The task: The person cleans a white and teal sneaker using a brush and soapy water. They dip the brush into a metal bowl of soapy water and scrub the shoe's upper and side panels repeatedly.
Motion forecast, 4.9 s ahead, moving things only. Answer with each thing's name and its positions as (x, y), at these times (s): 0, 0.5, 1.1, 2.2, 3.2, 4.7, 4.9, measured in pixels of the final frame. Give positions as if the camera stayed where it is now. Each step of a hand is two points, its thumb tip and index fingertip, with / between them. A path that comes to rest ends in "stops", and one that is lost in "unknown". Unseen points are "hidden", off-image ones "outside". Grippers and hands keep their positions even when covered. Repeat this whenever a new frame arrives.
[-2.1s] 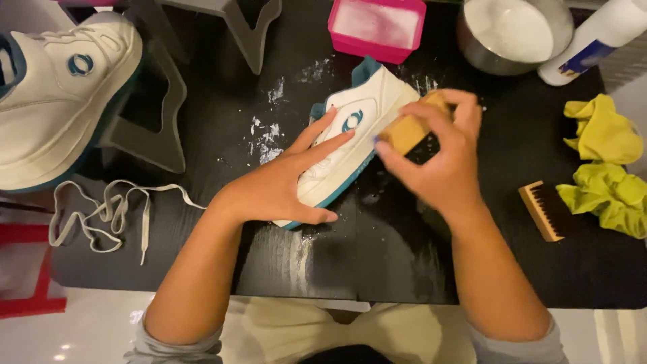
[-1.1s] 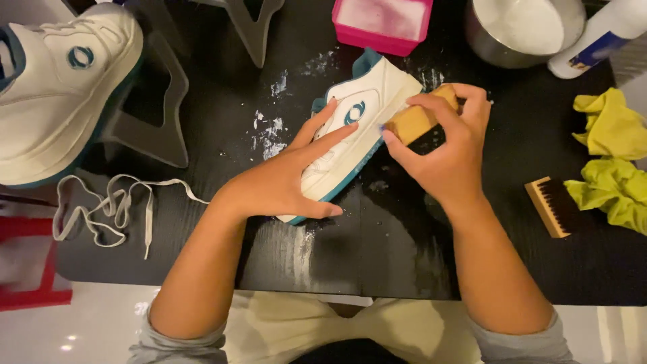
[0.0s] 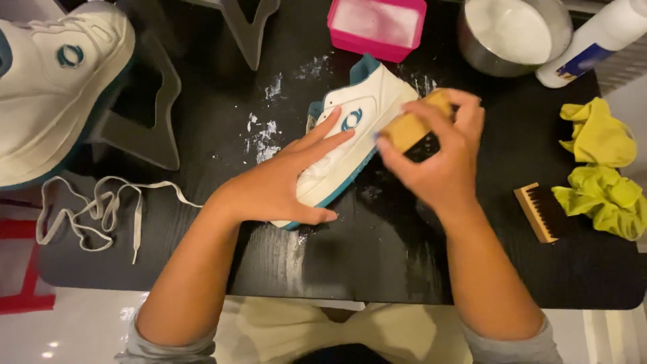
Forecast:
wooden brush with blue bristles: (413, 122) (406, 122) (449, 105) (396, 147) (374, 166) (364, 174) (405, 132)
right hand: (379, 144)/(397, 113) (388, 146)/(399, 110) (424, 114)/(438, 86) (371, 171)/(381, 132) (342, 194)/(355, 156) (342, 196)/(353, 161) (373, 152)/(390, 126)

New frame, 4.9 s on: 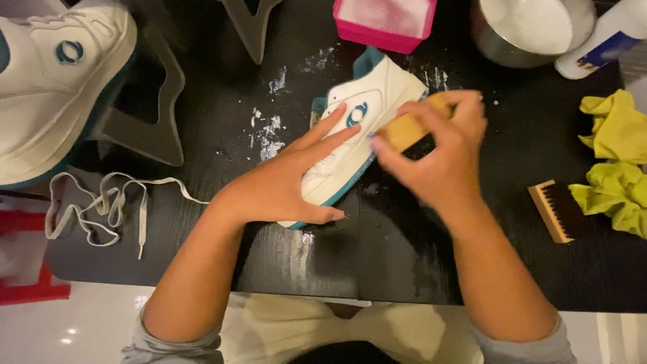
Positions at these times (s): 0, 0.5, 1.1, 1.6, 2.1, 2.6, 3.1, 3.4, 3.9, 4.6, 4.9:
wooden brush with blue bristles: (412, 123) (456, 96) (461, 95) (471, 96) (423, 118) (454, 95) (440, 109) (455, 102) (429, 114) (426, 117) (410, 128)
left hand: (338, 218)/(359, 125) (332, 218)/(358, 128) (333, 224)/(368, 141) (336, 214)/(360, 146) stops
right hand: (378, 144)/(396, 117) (424, 122)/(440, 87) (431, 112)/(448, 80) (436, 116)/(453, 80) (399, 139)/(413, 101) (414, 116)/(436, 86) (411, 137)/(428, 95) (417, 125)/(438, 90) (404, 139)/(420, 104) (392, 143)/(405, 109) (386, 152)/(397, 112)

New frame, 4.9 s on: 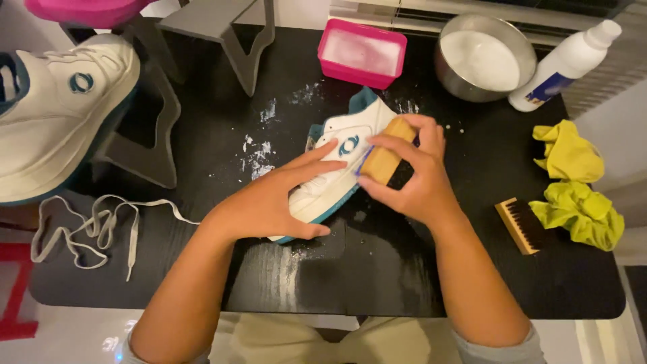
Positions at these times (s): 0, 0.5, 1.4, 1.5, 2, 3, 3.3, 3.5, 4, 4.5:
unlaced white and teal sneaker: (341, 162) (341, 164) (348, 174) (348, 171) (341, 168) stops
wooden brush with blue bristles: (386, 153) (390, 149) (386, 166) (399, 152) (397, 159) (385, 167) (380, 167) (354, 202) (390, 153) (426, 123)
left hand: (324, 234)/(345, 164) (330, 227)/(345, 159) (337, 240)/(335, 174) (334, 235)/(328, 172) (335, 226)/(316, 187) (326, 225)/(311, 191) stops
right hand: (366, 174)/(374, 139) (363, 169)/(371, 135) (353, 192)/(370, 158) (367, 175)/(386, 147) (359, 181)/(380, 154) (344, 192)/(364, 168) (344, 191)/(362, 168) (326, 218)/(341, 187) (360, 171)/(377, 150) (393, 141)/(410, 119)

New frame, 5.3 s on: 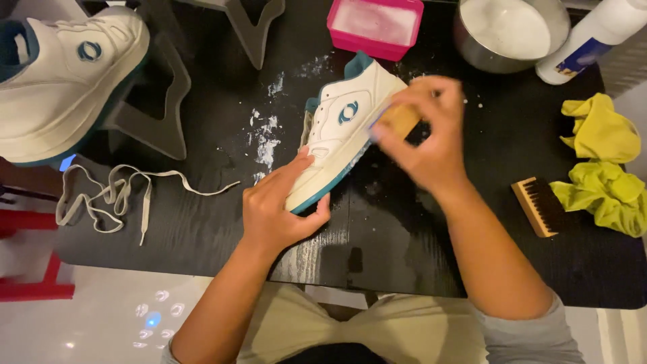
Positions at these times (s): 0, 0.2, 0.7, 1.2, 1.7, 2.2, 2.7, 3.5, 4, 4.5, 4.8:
wooden brush with blue bristles: (403, 113) (386, 127) (372, 143) (376, 142) (334, 185) (351, 162) (353, 157) (415, 99) (433, 97) (401, 124) (415, 112)
right hand: (375, 129)/(390, 103) (357, 145)/(370, 122) (348, 160)/(360, 129) (339, 163)/(357, 135) (307, 212)/(320, 172) (317, 180)/(329, 154) (321, 175)/(332, 151) (383, 119)/(402, 95) (394, 118)/(416, 93) (374, 149)/(393, 111) (382, 135)/(403, 102)

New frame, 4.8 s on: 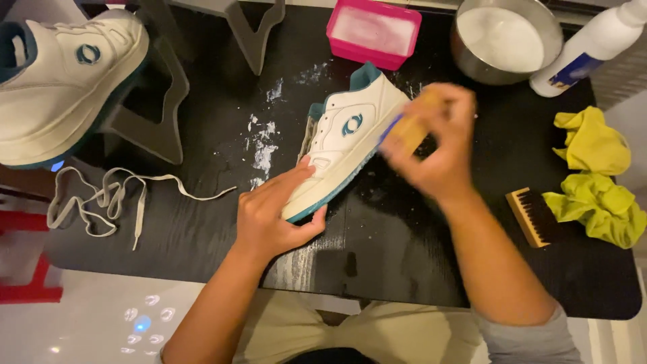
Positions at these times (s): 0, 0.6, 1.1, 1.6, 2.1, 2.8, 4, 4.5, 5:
wooden brush with blue bristles: (413, 123) (439, 101) (416, 124) (396, 130) (440, 105) (438, 101) (412, 115) (362, 166) (356, 169)
right hand: (381, 145)/(402, 114) (400, 123)/(424, 98) (380, 149)/(400, 114) (371, 152)/(389, 115) (401, 121)/(422, 92) (397, 124)/(416, 90) (370, 137)/(383, 108) (335, 185)/(346, 151) (335, 183)/(344, 152)

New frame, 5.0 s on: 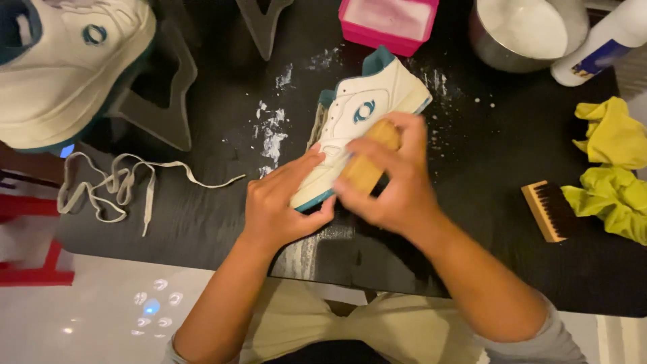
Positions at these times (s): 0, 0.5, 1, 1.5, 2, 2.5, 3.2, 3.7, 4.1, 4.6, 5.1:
unlaced white and teal sneaker: (355, 129) (353, 128) (359, 139) (361, 136) (359, 136) (361, 135) (359, 131) (363, 136) (370, 138) (368, 137) (363, 131)
wooden brush with blue bristles: (369, 159) (451, 96) (453, 109) (446, 103) (422, 118) (422, 119) (406, 130) (461, 99) (470, 97) (451, 102) (460, 101)
left hand: (326, 190)/(322, 157) (329, 190)/(316, 154) (334, 197)/(323, 161) (336, 201)/(328, 164) (336, 199)/(328, 161) (338, 199)/(330, 161) (337, 197)/(328, 161) (339, 200)/(330, 164) (339, 202)/(334, 166) (339, 199)/(332, 165) (336, 195)/(325, 160)
right hand: (347, 173)/(357, 141) (417, 105)/(442, 82) (421, 113)/(446, 87) (413, 116)/(435, 87) (387, 134)/(411, 95) (386, 138)/(410, 97) (380, 151)/(403, 119) (426, 111)/(452, 91) (450, 103)/(458, 87) (430, 115)/(448, 94) (415, 118)/(440, 100)

